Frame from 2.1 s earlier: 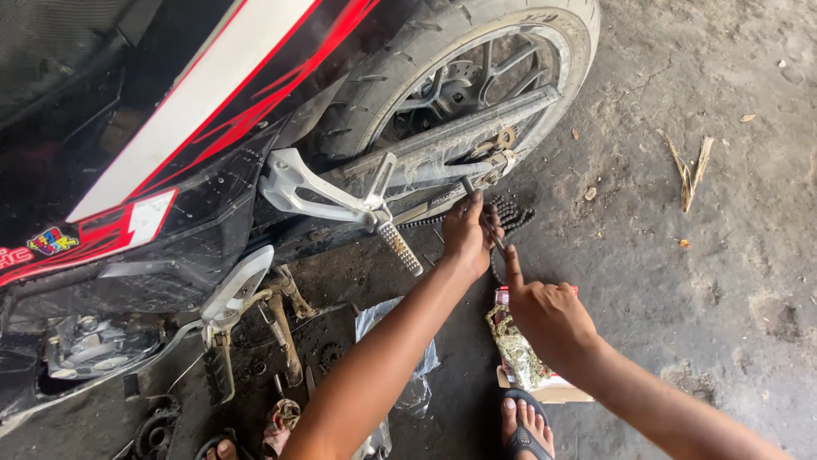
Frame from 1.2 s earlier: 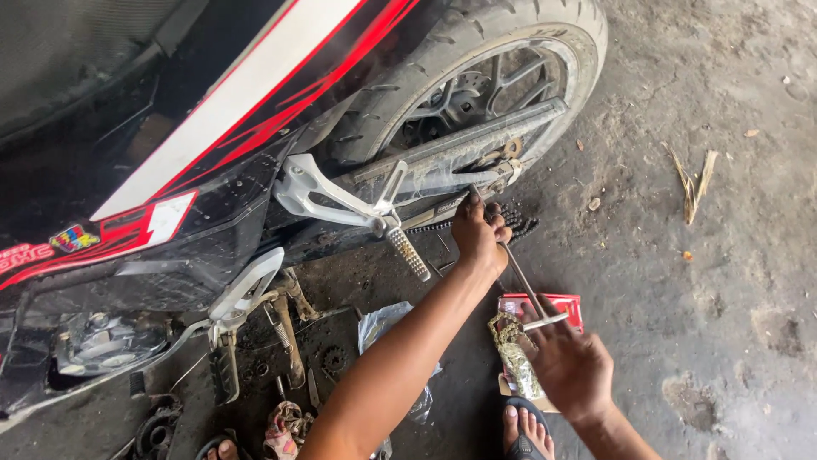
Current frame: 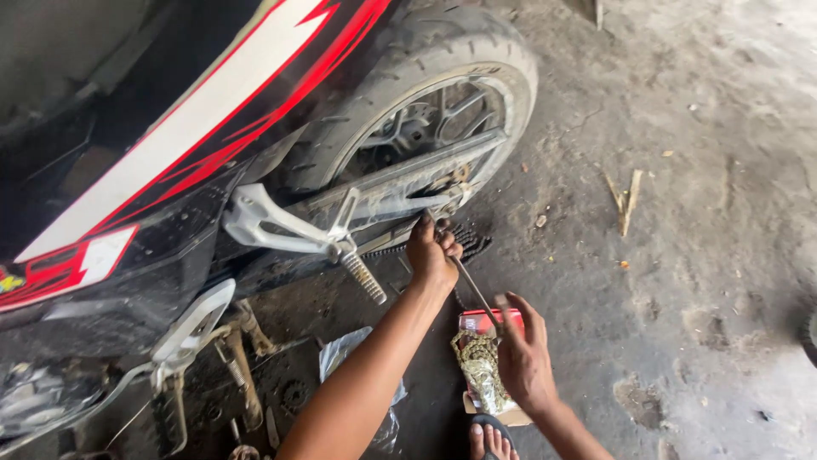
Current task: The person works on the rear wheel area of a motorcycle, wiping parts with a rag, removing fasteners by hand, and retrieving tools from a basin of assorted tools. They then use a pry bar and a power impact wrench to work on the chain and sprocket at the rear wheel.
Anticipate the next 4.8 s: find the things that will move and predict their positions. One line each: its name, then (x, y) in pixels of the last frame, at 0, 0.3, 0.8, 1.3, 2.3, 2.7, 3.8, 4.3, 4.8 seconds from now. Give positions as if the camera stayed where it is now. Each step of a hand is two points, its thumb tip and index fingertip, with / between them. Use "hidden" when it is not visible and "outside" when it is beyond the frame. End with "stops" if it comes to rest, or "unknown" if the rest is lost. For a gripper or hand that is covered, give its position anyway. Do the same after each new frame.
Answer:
T-handle socket wrench: (472, 284) (476, 288) (471, 282) (474, 290) (478, 296) (479, 291) (489, 286) (486, 282) (485, 280)
left hand: (425, 212)/(430, 216) (421, 213)/(430, 216) (425, 212)/(437, 217) (427, 212)/(439, 221) (430, 215)/(438, 220) (429, 219)/(439, 217) (436, 216)/(442, 218) (442, 214)/(449, 217) (443, 215)/(450, 219)
right hand: (503, 335)/(503, 302) (499, 327)/(476, 312) (486, 335)/(496, 294) (498, 325)/(483, 299) (531, 336)/(514, 318) (533, 336)/(515, 321) (514, 338)/(494, 319) (508, 342)/(511, 298) (522, 341)/(500, 303)

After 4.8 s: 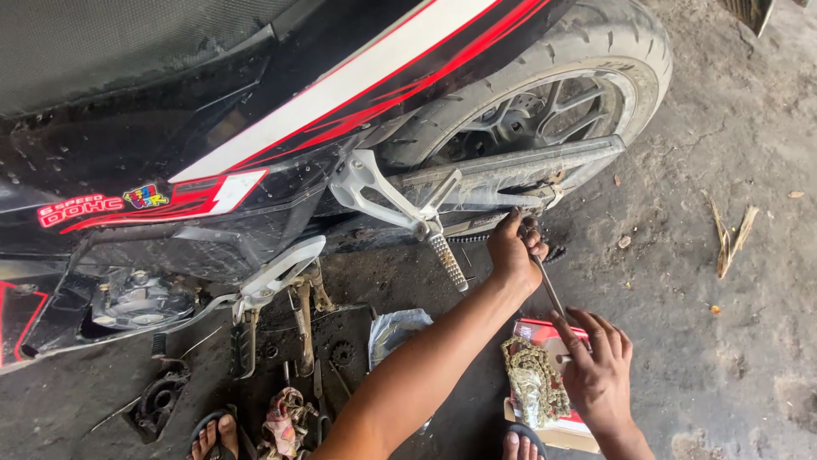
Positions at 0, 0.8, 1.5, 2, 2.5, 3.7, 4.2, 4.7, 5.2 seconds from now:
T-handle socket wrench: (549, 285) (553, 296) (547, 278) (547, 287) (550, 291) (554, 301) (547, 295) (548, 297) (545, 301)
left hand: (515, 210)/(522, 216) (512, 210)/(521, 213) (513, 212)/(519, 215) (510, 211)/(515, 220) (516, 222)/(502, 215) (517, 220)/(516, 223) (514, 216)/(518, 223) (510, 217)/(516, 217) (505, 215)/(514, 216)
right hand: (577, 356)/(564, 312) (578, 351)/(561, 326) (568, 348)/(568, 311) (566, 347)/(573, 311) (576, 357)/(561, 319) (611, 348)/(573, 343) (550, 367)/(552, 308) (557, 361)/(561, 318) (573, 317)/(537, 334)

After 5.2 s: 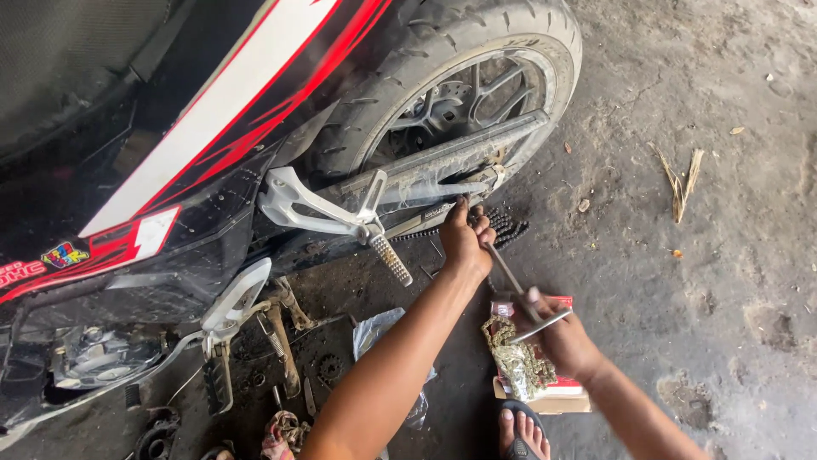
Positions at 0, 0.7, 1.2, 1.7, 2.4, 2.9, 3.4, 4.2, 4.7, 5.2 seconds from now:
T-handle socket wrench: (508, 275) (515, 282) (498, 281) (507, 277) (545, 375) (575, 417) (591, 435) (631, 444) (633, 439) (427, 401)
dusty black chain guard: (444, 162) (444, 162) (452, 163) (464, 169) (588, 248) (586, 290) (554, 279) (653, 316) (665, 317) (657, 346)
pneumatic impact wrench: hidden hidden hidden hidden (364, 411) (364, 411) (364, 411) (364, 411) (364, 411) (337, 397)
left hand: (458, 197)/(467, 196) (462, 198)/(466, 206) (461, 204)/(452, 202) (478, 207)/(475, 210) (592, 306)/(584, 309) (590, 344)/(589, 334) (560, 342)/(558, 337) (519, 399)/(517, 391) (357, 362)/(341, 361) (369, 441)/(359, 440)
right hand: (535, 285)/(504, 308) (570, 277)/(524, 289) (514, 305)/(504, 295) (533, 316)/(516, 324) (604, 328)/(573, 323) (608, 352)/(594, 356) (584, 350)/(574, 361) (653, 371)/(654, 377) (663, 351)/(663, 372) (453, 332)/(473, 330)

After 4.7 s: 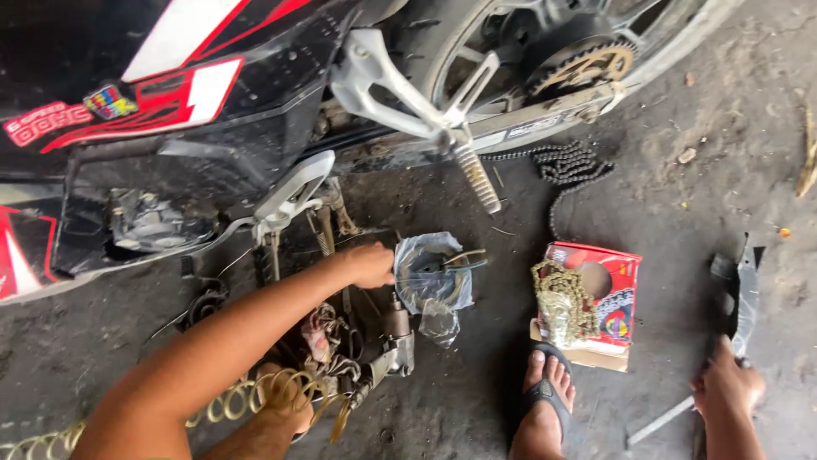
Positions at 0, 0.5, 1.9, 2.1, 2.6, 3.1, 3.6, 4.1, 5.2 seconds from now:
T-handle socket wrench: (664, 419) (460, 339) stops
dusty black chain guard: (740, 307) (723, 336) stops
pneumatic impact wrench: (398, 342) (370, 315) (499, 317) (500, 312) (570, 289) (627, 237) (643, 226) (648, 190) (642, 173)
metal impact socket: hidden hidden hidden (423, 283) (473, 222) (512, 188) (555, 177) (572, 135) (583, 122)
yellow coiled air hose: (236, 400) (236, 400) (378, 416) (384, 420) (427, 374) (502, 358) (500, 346) (444, 327) (460, 307)
left hand: (390, 283)/(375, 279) (389, 358)/(380, 354) (393, 345)/(393, 334) (428, 295)/(435, 286) (471, 232)/(474, 223) (511, 187)/(516, 185) (557, 183)/(559, 179) (590, 144)/(585, 143) (594, 135)/(580, 142)
right hand: (724, 341)/(716, 362) (496, 275)/(516, 276) (528, 320)/(509, 339) (512, 325)/(503, 342) (531, 326)/(529, 324) (569, 286)/(562, 289) (578, 274)/(571, 276) (576, 225)/(571, 229) (583, 199)/(573, 220)

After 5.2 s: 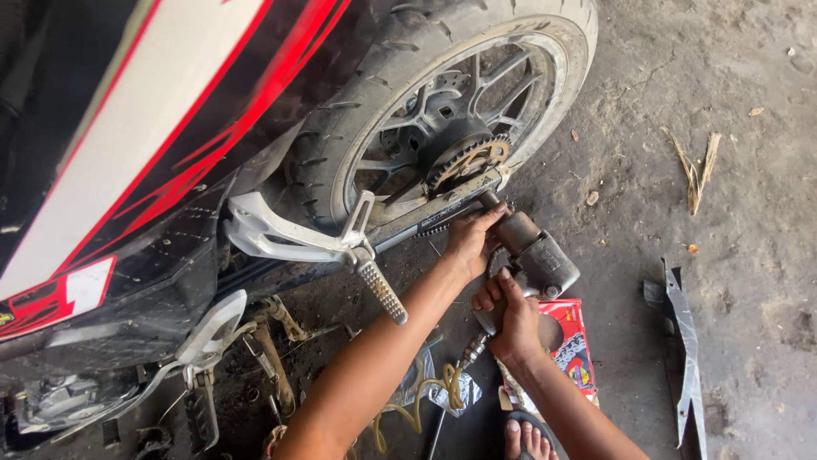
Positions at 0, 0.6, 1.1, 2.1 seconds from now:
pneumatic impact wrench: (534, 258) (531, 255) (536, 264) (509, 331)
yellow coiled air hose: (415, 409) (415, 399) (413, 415) outside
left hand: (502, 208)/(494, 212) (503, 206)/(495, 211) (496, 201)/(489, 206) (469, 195)/(481, 194)
right hand: (506, 270)/(502, 291) (503, 267)/(501, 287) (508, 277)/(508, 297) (493, 349)/(492, 353)

